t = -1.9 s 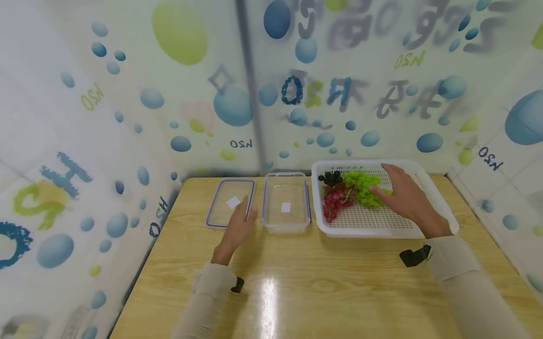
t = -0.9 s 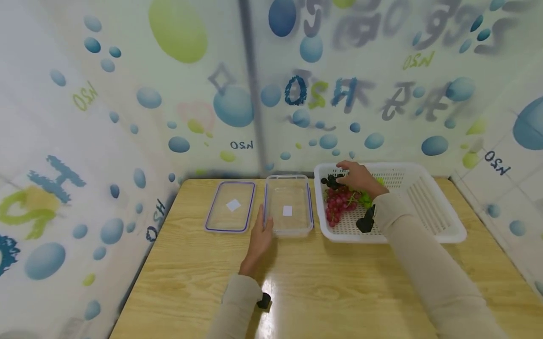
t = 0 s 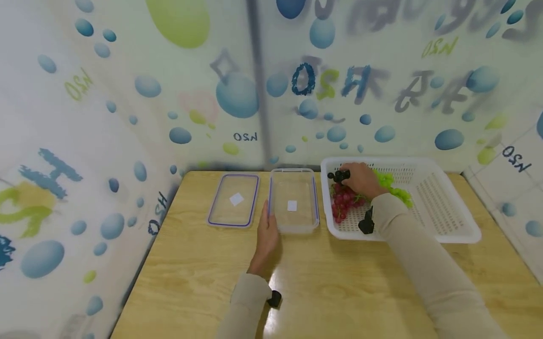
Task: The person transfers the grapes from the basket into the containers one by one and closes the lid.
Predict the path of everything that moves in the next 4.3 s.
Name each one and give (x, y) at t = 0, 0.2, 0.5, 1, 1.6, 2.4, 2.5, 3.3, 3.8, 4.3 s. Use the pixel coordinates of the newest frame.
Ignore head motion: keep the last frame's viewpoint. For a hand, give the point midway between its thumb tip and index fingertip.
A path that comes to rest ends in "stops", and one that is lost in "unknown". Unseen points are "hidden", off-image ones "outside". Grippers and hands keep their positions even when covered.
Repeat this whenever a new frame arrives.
small black grape bunch: (339, 175) (341, 174) (341, 165) (318, 158) (289, 175) (280, 189) stops
right hand: (337, 176) (338, 174) (339, 166) (319, 159) (287, 176) (279, 188) (278, 188) (297, 165) (343, 156) (365, 166)

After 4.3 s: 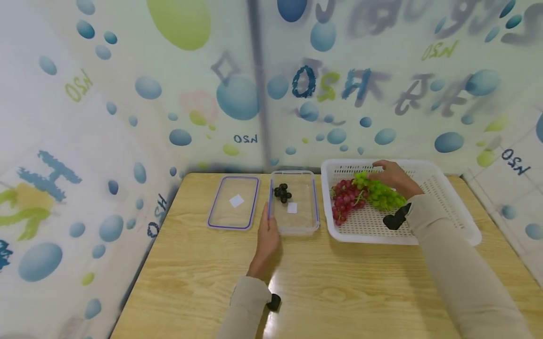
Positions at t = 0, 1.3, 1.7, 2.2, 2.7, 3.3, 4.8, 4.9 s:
green grape bunch: (368, 184) (367, 180) (371, 177) (372, 173) (356, 159) (334, 161) (299, 187) (299, 188)
right hand: (366, 169) (363, 181) (367, 176) (368, 169) (353, 155) (329, 158) (295, 183) (295, 185)

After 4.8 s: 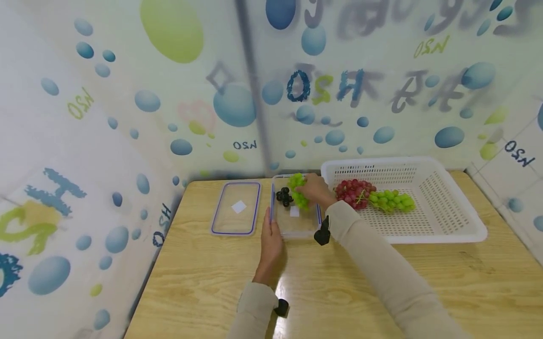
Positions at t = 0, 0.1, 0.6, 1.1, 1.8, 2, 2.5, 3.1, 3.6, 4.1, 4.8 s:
red grape bunch: (353, 187) (353, 187) (353, 187) (353, 187) (353, 187) (346, 187) (341, 191) (341, 190) (341, 185) (344, 178) (341, 162)
right hand: (295, 185) (295, 188) (293, 192) (314, 168) (349, 181) (348, 187) (343, 188) (336, 195) (339, 188) (343, 180) (343, 162)

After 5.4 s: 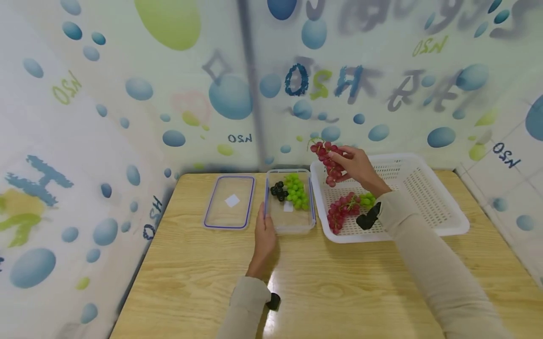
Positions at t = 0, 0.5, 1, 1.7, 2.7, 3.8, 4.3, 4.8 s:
red grape bunch: (329, 159) (310, 167) (297, 176) (292, 193) (283, 212) stops
right hand: (326, 155) (304, 162) (291, 170) (284, 191) (277, 200) (324, 184) (334, 193) (333, 202)

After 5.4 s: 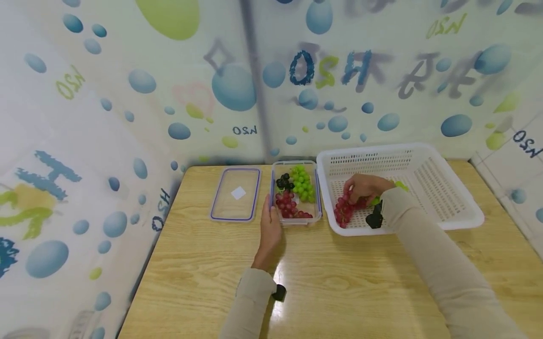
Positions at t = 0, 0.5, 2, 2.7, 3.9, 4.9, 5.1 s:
red grape bunch: (346, 207) (345, 193) (309, 172) (303, 190) (294, 195) stops
right hand: (343, 201) (344, 187) (305, 163) (297, 179) (291, 179) (321, 159) (336, 160)

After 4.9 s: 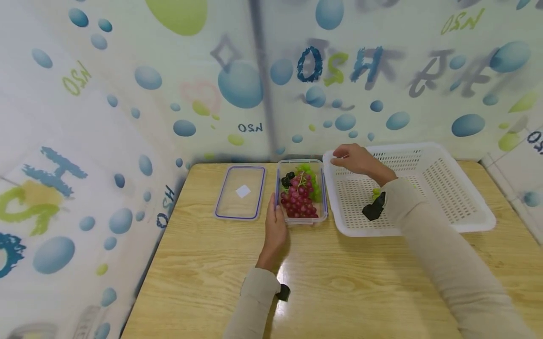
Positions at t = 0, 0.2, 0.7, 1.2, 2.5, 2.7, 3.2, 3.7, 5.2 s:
green grape bunch: (378, 194) (378, 194) (378, 194) (377, 197) (363, 188) (358, 181) (347, 166) (334, 151) (282, 170)
right hand: (328, 158) (343, 160) (379, 178) (379, 190) (369, 177) (366, 169) (358, 150) (347, 135) (284, 160)

